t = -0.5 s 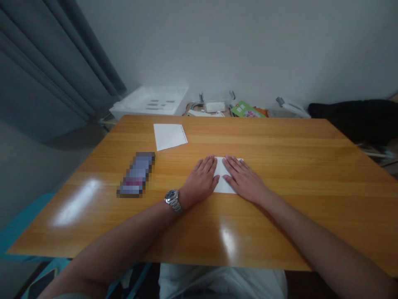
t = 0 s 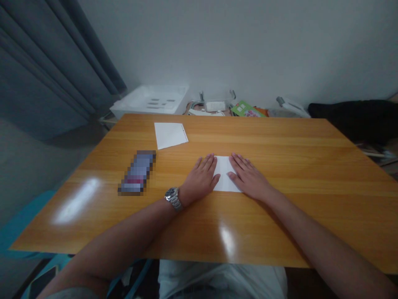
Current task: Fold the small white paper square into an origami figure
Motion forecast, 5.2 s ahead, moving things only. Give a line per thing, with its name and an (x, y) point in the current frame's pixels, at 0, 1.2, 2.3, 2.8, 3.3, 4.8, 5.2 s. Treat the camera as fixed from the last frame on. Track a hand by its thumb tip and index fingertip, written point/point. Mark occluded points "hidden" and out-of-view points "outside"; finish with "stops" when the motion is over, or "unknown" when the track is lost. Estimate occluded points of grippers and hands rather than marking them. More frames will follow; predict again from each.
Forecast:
left hand: (219, 176)/(218, 160) (220, 187)/(222, 165) (220, 191)/(223, 167) (221, 197)/(223, 168) (221, 192)/(222, 169) (220, 184)/(220, 163) (219, 183)/(219, 164)
right hand: (230, 174)/(230, 158) (230, 176)/(228, 160) (234, 192)/(227, 172) (232, 191)/(227, 174) (233, 194)/(227, 175) (234, 185)/(230, 165) (234, 184)/(229, 166)

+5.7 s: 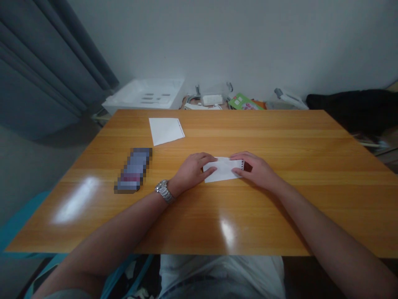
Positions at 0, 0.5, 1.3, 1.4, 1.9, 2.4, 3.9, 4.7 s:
folded white paper with perforated edge: (223, 169) (224, 165) (225, 171) (225, 172) (223, 166) (224, 161) (219, 155) (218, 156)
left hand: (216, 168)/(217, 161) (214, 162)/(214, 160) (220, 178)/(227, 171) (220, 179)/(227, 172) (222, 177)/(225, 165) (220, 174)/(217, 161) (212, 180)/(213, 164) (217, 180)/(213, 163)
right hand: (234, 169)/(230, 161) (238, 162)/(237, 155) (235, 165)/(232, 154) (235, 165)/(232, 153) (230, 172)/(225, 161) (235, 167)/(227, 157) (233, 181)/(229, 161) (232, 175)/(230, 164)

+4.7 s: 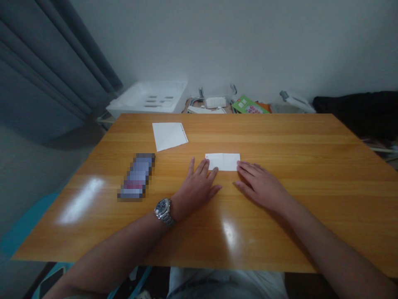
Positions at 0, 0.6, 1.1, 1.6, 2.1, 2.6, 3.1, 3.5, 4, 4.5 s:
folded white paper with perforated edge: (223, 162) (221, 167) (221, 167) (223, 170) (224, 169) (224, 169) (225, 168) (231, 170) (236, 165) (234, 169)
left hand: (221, 187)/(217, 169) (222, 186)/(223, 169) (224, 185)/(223, 168) (224, 182)/(223, 171) (223, 180)/(223, 172) (223, 178)/(223, 173) (223, 176)/(224, 176) (222, 174)/(224, 171) (222, 172)/(224, 162) (227, 184)/(231, 171)
right hand: (237, 183)/(235, 170) (233, 186)/(227, 174) (233, 184)/(229, 174) (233, 184)/(228, 174) (235, 183)/(229, 175) (236, 181)/(231, 175) (236, 179)/(232, 178) (237, 176)/(233, 167) (244, 164)/(245, 161) (240, 168)/(241, 164)

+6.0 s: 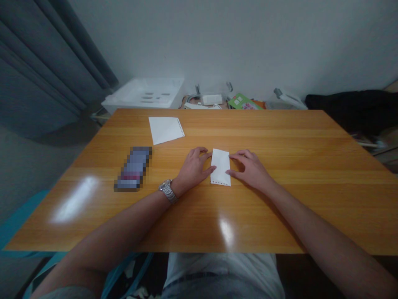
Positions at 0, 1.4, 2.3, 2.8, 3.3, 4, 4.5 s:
folded white paper with perforated edge: (221, 167) (222, 169) (223, 168) (225, 171) (221, 171) (221, 175) (222, 179)
left hand: (214, 166)/(213, 154) (215, 167)/(211, 166) (214, 164)/(218, 162) (215, 163)/(219, 165) (215, 164)/(217, 161) (220, 166)/(219, 166) (220, 167)/(219, 170)
right hand: (227, 171)/(228, 157) (229, 168)/(231, 167) (232, 164)/(232, 164) (232, 166)/(230, 164) (234, 162)/(229, 162) (228, 167)/(227, 168) (226, 170)/(225, 173)

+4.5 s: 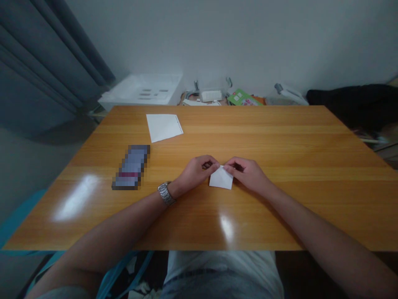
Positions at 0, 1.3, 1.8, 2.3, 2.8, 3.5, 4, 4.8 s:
folded white paper with perforated edge: (221, 177) (220, 174) (223, 169) (225, 179) (226, 173) (225, 171) (223, 167) (225, 170)
left hand: (219, 165)/(219, 168) (218, 161)/(216, 164) (218, 162)/(216, 165) (223, 169)/(220, 172) (220, 166)/(219, 167) (218, 164)/(217, 167) (215, 161)/(213, 164) (215, 166)/(220, 159)
right hand: (225, 168)/(225, 171) (227, 164)/(226, 170) (230, 161)/(230, 167) (225, 167)/(224, 168) (229, 162)/(229, 164) (230, 161)/(230, 166) (228, 165)/(229, 171) (232, 163)/(227, 166)

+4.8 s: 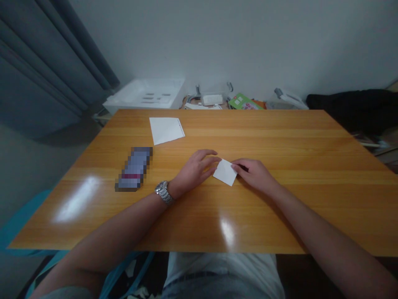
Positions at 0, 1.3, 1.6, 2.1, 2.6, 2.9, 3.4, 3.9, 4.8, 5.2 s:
folded white paper with perforated edge: (226, 172) (223, 165) (224, 165) (224, 166) (224, 165) (223, 166) (220, 167) (217, 166) stops
left hand: (216, 168)/(221, 161) (222, 178)/(221, 163) (222, 178)/(221, 163) (223, 177)/(222, 166) (222, 175)/(221, 168) (221, 173)/(220, 169) (219, 169)/(216, 168) (213, 159)/(212, 160) (203, 159)/(206, 152) (214, 172)/(216, 165)
right hand: (233, 165)/(228, 168) (229, 165)/(226, 155) (229, 166)/(227, 154) (227, 169)/(225, 156) (231, 166)/(227, 156) (232, 166)/(229, 163) (228, 177)/(225, 176) (227, 181)/(221, 176) (231, 175)/(224, 169) (234, 173)/(224, 168)

